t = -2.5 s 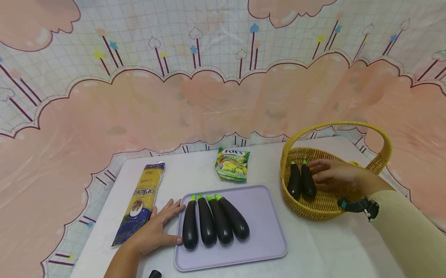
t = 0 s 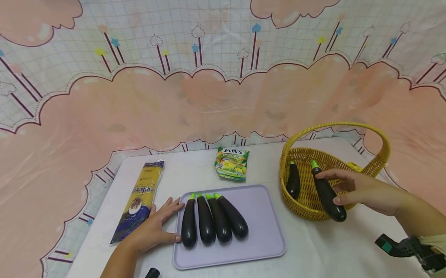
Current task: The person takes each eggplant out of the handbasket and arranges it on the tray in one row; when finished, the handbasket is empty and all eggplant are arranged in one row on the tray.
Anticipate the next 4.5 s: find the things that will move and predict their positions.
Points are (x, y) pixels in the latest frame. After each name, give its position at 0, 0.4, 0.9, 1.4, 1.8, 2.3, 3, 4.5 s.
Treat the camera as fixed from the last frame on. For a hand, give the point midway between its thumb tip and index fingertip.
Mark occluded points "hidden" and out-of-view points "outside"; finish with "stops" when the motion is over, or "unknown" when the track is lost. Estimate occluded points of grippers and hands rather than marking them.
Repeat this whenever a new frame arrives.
dark purple eggplant with green stem: (327, 194) (320, 205) (298, 215) (269, 215) (255, 213) (250, 214) (245, 212) (246, 212)
right hand: (320, 187) (312, 198) (289, 209) (260, 210) (246, 210) (241, 212) (242, 202) (302, 174)

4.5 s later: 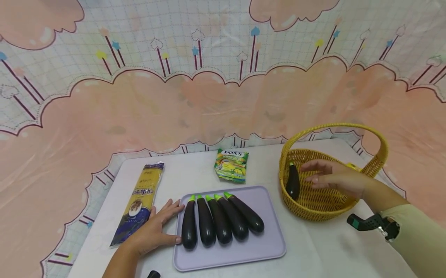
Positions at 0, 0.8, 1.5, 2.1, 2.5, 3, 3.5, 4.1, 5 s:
dark purple eggplant with green stem: (293, 181) (293, 181) (293, 183) (293, 183) (297, 183) (305, 180) (313, 184) (309, 201) (269, 209)
right hand: (301, 175) (297, 174) (289, 175) (287, 175) (290, 174) (297, 171) (306, 174) (301, 189) (261, 199)

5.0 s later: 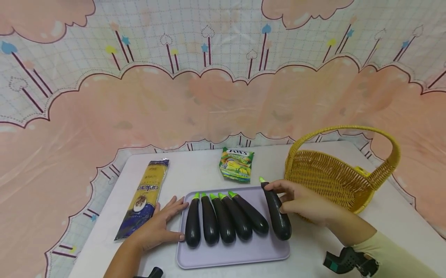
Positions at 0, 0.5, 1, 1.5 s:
dark purple eggplant with green stem: (276, 211) (272, 214) (271, 214) (268, 216)

